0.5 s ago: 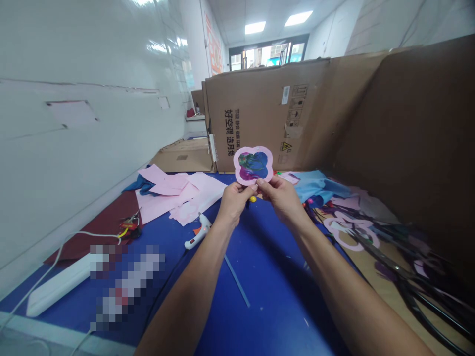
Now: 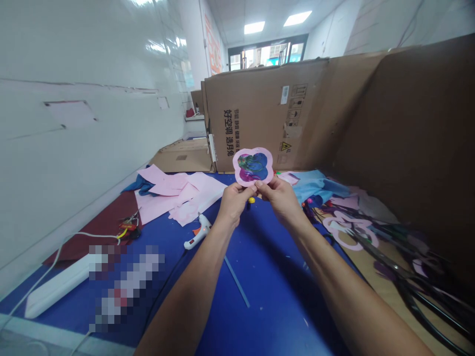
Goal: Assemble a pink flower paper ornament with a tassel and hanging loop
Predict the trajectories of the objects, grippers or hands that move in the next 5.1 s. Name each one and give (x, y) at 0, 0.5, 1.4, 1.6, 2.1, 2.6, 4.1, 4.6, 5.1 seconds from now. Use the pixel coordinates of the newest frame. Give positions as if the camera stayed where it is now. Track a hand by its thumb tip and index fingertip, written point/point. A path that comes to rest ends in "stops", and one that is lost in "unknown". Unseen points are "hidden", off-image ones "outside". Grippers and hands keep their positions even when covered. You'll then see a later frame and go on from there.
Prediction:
pink flower paper ornament with tassel: (253, 166) (249, 166) (254, 167) (257, 169) (253, 173) (249, 175) (246, 182) (244, 176) (252, 168)
left hand: (261, 186)/(257, 186) (255, 179)/(252, 184) (254, 179)/(251, 183) (255, 179)/(253, 182) (254, 180)/(250, 183) (255, 178)/(249, 182) (250, 176)/(244, 179) (244, 174)/(239, 180) (252, 174)/(254, 179)
right hand: (252, 181)/(258, 188) (258, 174)/(260, 189) (256, 176)/(259, 184) (255, 180)/(259, 186) (251, 184)/(258, 191) (254, 182)/(256, 186) (251, 180)/(255, 188) (264, 170)/(264, 187) (258, 177)/(262, 184)

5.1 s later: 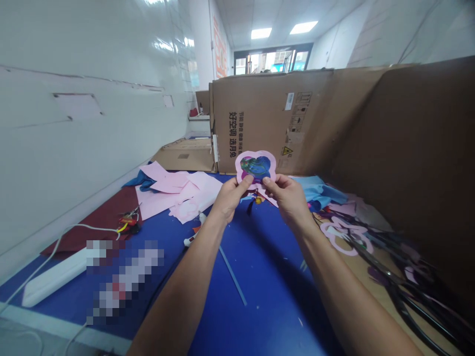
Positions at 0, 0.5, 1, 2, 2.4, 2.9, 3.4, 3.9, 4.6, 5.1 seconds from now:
pink flower paper ornament with tassel: (255, 169) (261, 166) (255, 169) (251, 176) (260, 186) (254, 193) (254, 196) (254, 198) stops
left hand: (256, 175)/(256, 181) (267, 200)/(267, 195) (264, 187)/(260, 183) (245, 174)/(239, 182) (257, 181)/(247, 191) (256, 180)/(251, 183) (255, 180)/(251, 183) (258, 182)/(253, 185) (257, 184)/(252, 187) (259, 186)/(253, 192)
right hand: (262, 179)/(265, 185) (267, 175)/(270, 181) (260, 178)/(263, 184) (253, 185)/(259, 191) (269, 172)/(270, 176) (257, 181)/(259, 182) (258, 180)/(260, 188) (251, 187)/(255, 189) (253, 185)/(257, 190) (257, 182)/(260, 190)

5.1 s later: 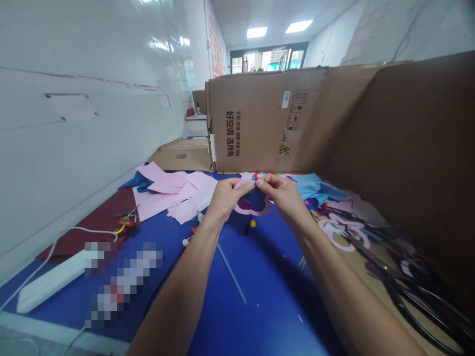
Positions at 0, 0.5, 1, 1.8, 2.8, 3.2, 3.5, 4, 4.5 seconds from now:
pink flower paper ornament with tassel: (252, 199) (253, 200) (251, 197) (250, 190) (219, 176) (236, 184) (247, 190) (250, 191) (252, 195)
left hand: (257, 184)/(251, 191) (260, 183)/(254, 188) (251, 179)/(247, 183) (250, 178)/(246, 178) (219, 164)/(214, 163) (239, 171)/(234, 171) (252, 178)/(248, 180) (255, 181)/(252, 178) (260, 183)/(256, 181)
right hand: (254, 181)/(258, 188) (252, 182)/(255, 188) (256, 180)/(259, 186) (258, 178)/(261, 186) (288, 163)/(288, 167) (287, 161)/(287, 164) (260, 178)/(261, 178) (258, 181)/(265, 187) (254, 181)/(260, 185)

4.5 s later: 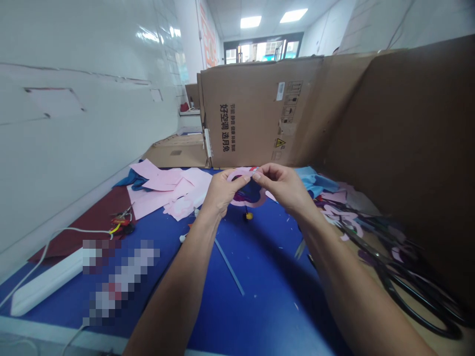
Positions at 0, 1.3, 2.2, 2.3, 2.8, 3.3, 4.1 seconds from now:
pink flower paper ornament with tassel: (247, 189) (248, 190) (247, 189) (246, 188) (249, 196) (259, 220) (248, 222)
left hand: (254, 177)/(250, 175) (254, 178)/(253, 176) (255, 177)/(251, 174) (256, 177)/(250, 175) (255, 178)/(247, 181) (233, 193)/(231, 194) (240, 219)/(247, 218)
right hand: (249, 174)/(255, 179) (252, 171)/(256, 177) (251, 169)/(254, 177) (251, 169)/(254, 177) (253, 181)/(256, 183) (259, 203)/(262, 203) (251, 210)/(247, 205)

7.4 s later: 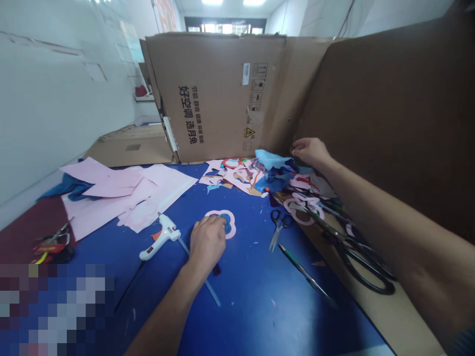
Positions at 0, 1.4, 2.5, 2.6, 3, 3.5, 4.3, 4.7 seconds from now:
orange cord: hidden (303, 139) (197, 193) (197, 194) (214, 196) (223, 206) (225, 215) (226, 214)
light blue fabric piece: (272, 164) (272, 164) (263, 185) (272, 193) stops
left hand: (219, 227)/(227, 225) (216, 220)/(223, 218) (187, 205)/(193, 206) (188, 205)/(194, 206) (202, 207)/(208, 210) (206, 208)/(211, 213) (222, 215)/(224, 221) (217, 217)/(219, 221)

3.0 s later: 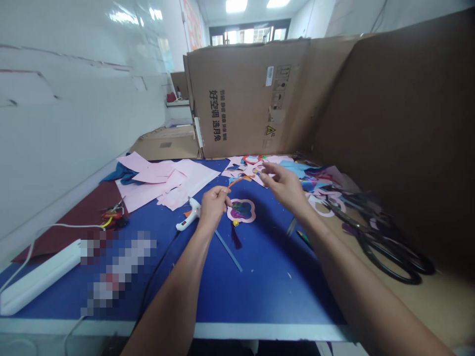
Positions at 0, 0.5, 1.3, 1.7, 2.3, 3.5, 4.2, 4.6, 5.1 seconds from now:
orange cord: (237, 181) (245, 190) (247, 197) (248, 197) (235, 181) (242, 196) (247, 199) (247, 201) (249, 202)
left hand: (227, 189)/(231, 193) (230, 191)/(234, 196) (244, 197)/(246, 202) (239, 198)/(241, 202) (224, 189)/(225, 190) (235, 198)/(239, 200) (241, 195)/(243, 196) (242, 199)/(243, 202) (248, 204)/(250, 207)
right hand: (261, 175)/(259, 164) (260, 186)/(261, 194) (253, 197)/(252, 203) (255, 197)/(256, 203) (281, 194)/(280, 177) (248, 194)/(244, 193) (256, 198)/(255, 203) (252, 201)/(252, 204) (251, 201)/(253, 206)

